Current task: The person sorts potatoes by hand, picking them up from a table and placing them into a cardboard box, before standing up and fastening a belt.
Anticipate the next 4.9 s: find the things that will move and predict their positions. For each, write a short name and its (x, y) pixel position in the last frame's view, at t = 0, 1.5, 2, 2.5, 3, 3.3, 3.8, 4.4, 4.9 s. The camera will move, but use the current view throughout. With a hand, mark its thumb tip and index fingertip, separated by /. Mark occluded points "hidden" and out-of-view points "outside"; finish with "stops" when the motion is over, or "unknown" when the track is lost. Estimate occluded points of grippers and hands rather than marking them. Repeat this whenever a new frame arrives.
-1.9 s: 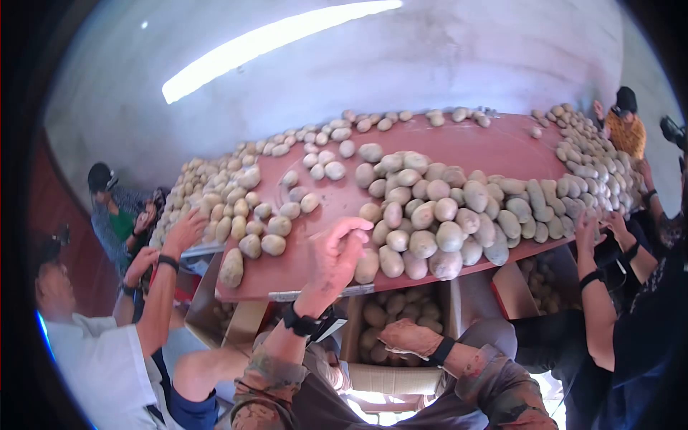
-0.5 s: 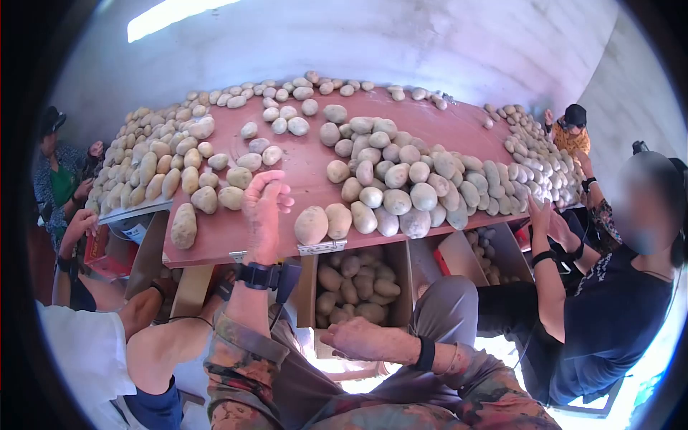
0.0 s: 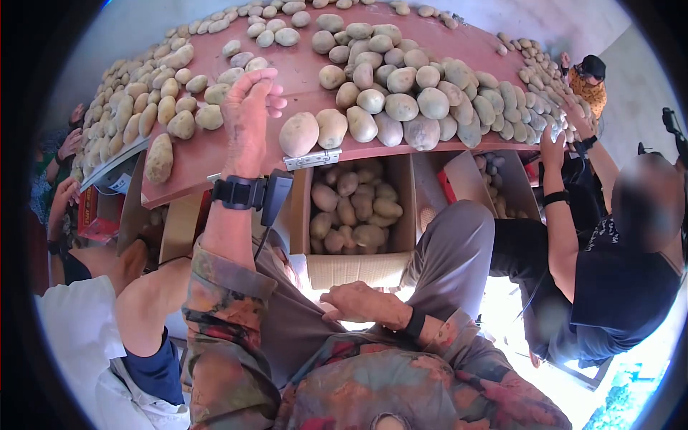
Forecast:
smooth oblong potato: hidden hidden hidden (327, 213) (241, 133) (267, 130) (268, 138) (267, 144) (267, 144)
left hand: (269, 80)/(274, 72) (364, 207)/(362, 200) (349, 213)/(339, 210) (337, 231)/(320, 204) (256, 139)/(246, 128) (273, 130)/(262, 111) (271, 137)/(261, 122) (269, 108)/(259, 90) (282, 119)/(277, 102)
right hand: (328, 318)/(325, 300) (378, 209)/(373, 204) (368, 228)/(367, 214) (319, 215)/(315, 204) (318, 235)/(314, 233) (323, 251)/(320, 248) (358, 206)/(360, 201) (363, 195)/(369, 184) (357, 233)/(353, 226)

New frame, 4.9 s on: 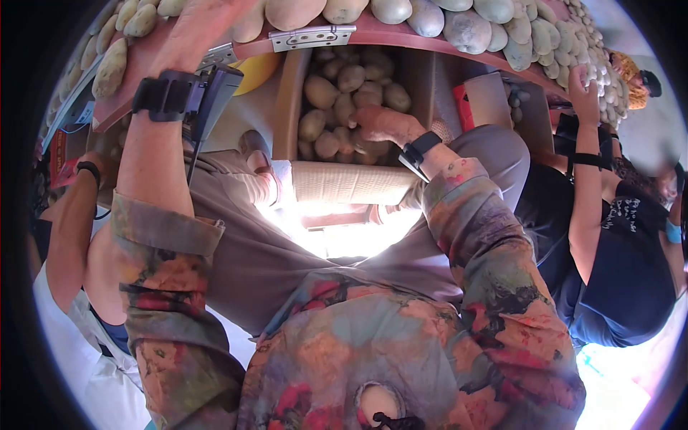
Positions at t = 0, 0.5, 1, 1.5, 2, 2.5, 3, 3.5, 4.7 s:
plump yellowish potato: hidden hidden hidden (369, 86) outside (209, 21) (207, 25) stops
left hand: outside outside outside (368, 113)/(392, 63) outside (211, 9)/outside (215, 22)/outside (211, 10)/outside outside
right hand: (357, 138)/(354, 129) (359, 141)/(360, 139) (364, 142)/(360, 136) (362, 102)/(350, 64) (364, 71)/(340, 64) (333, 135)/(325, 130) (371, 106)/(371, 97) (411, 81)/(417, 76) (385, 108)/(383, 106)

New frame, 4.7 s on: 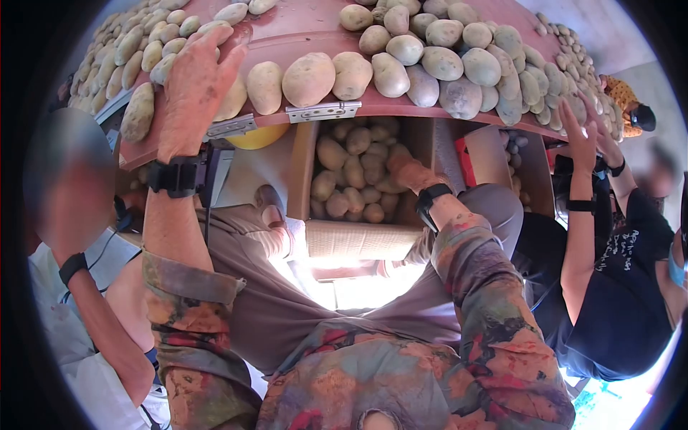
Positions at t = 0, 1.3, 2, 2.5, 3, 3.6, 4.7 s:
long pale potato: hidden hidden (335, 207) (331, 89) (185, 56) (189, 100) (186, 105)
left hand: (238, 49)/(226, 31) (199, 54)/(196, 48) (294, 138)/(296, 131) (349, 131)/(329, 63) (204, 58)/(177, 41) (194, 84)/(191, 66) (192, 87)/(186, 67)
right hand: (390, 168)/(388, 166) (392, 198)/(394, 191) (349, 221)/(330, 198) (346, 105)/(327, 92) (334, 148)/(312, 138) (387, 164)/(373, 160) (398, 157)/(395, 154)

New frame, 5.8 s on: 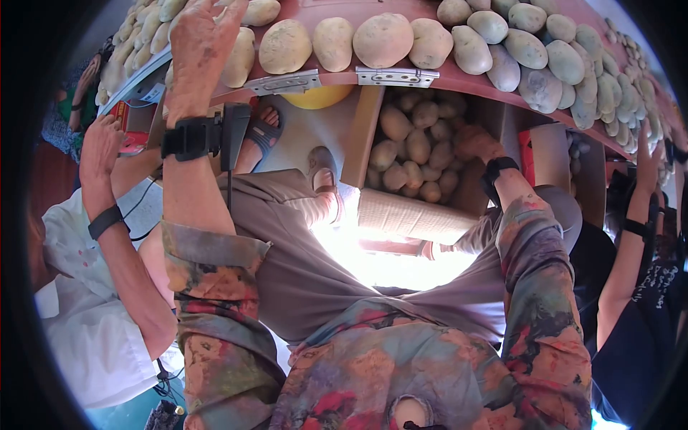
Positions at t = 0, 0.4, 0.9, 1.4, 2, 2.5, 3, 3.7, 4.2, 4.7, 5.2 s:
rounded greenish-tan potato: hidden hidden hidden (449, 122) outside outside outside (324, 2) (317, 6) stops
left hand: outside outside (430, 108)/(428, 95) (458, 97)/(445, 69) (414, 16)/outside outside (329, 1)/outside (335, 8)/outside outside outside outside
right hand: (459, 148)/(463, 138) (458, 147)/(455, 139) (451, 166)/(442, 156) (476, 121)/(442, 81) (503, 65)/(472, 45) (491, 87)/(469, 79) (496, 86)/(474, 78) (447, 136)/(443, 135) (457, 133)/(461, 119) (420, 135)/(415, 114) (419, 127)/(419, 123)

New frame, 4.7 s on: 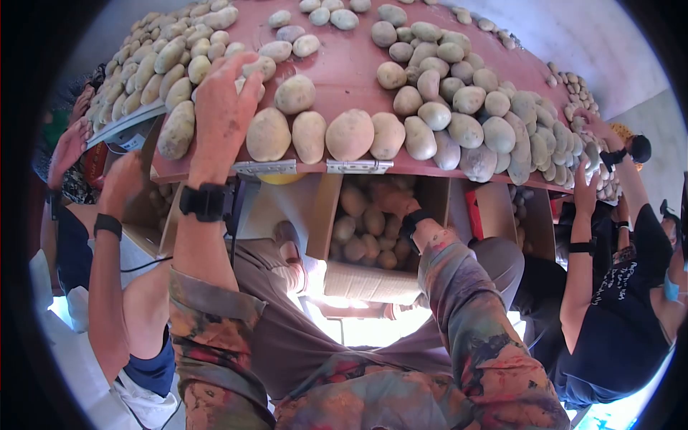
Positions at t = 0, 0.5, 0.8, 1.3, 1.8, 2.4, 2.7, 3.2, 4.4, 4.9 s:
mottled pinkish potato: hidden hidden (380, 229) (397, 157) (353, 87) (336, 84) (334, 98) stops
left hand: (259, 72)/(253, 57) (281, 78)/(284, 63) (347, 115)/(350, 115) (378, 135)/(367, 157) (328, 82)/(327, 71) (308, 79)/(310, 63) (314, 77)/(321, 65) (316, 81)/(325, 69) (295, 67)/(300, 59) (339, 85)/(345, 80)
right hand: (375, 208)/(370, 190) (374, 202)/(374, 198) (379, 240)/(372, 231) (393, 201)/(392, 155) (346, 117)/(353, 68) (333, 101)/(330, 71) (338, 103)/(331, 83) (356, 187)/(348, 172) (386, 233)/(385, 217) (390, 234)/(388, 225)

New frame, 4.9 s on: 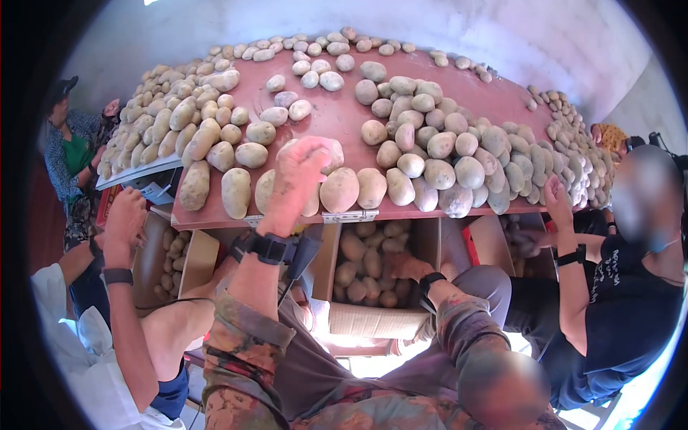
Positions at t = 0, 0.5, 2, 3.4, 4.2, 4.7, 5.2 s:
large round pinkish potato: (340, 189) (340, 189) (340, 189) (345, 186) (339, 196) (245, 184) (218, 169)
left hand: (327, 151)/(332, 146) (327, 159)/(331, 155) (388, 308)/(387, 302) (354, 204)/(347, 170) (354, 216)/(342, 180) (261, 200)/(242, 165) (227, 185)/(214, 151)
right hand: (389, 274)/(387, 266) (392, 279)/(389, 272) (394, 267)/(390, 253) (393, 262)/(390, 252) stops

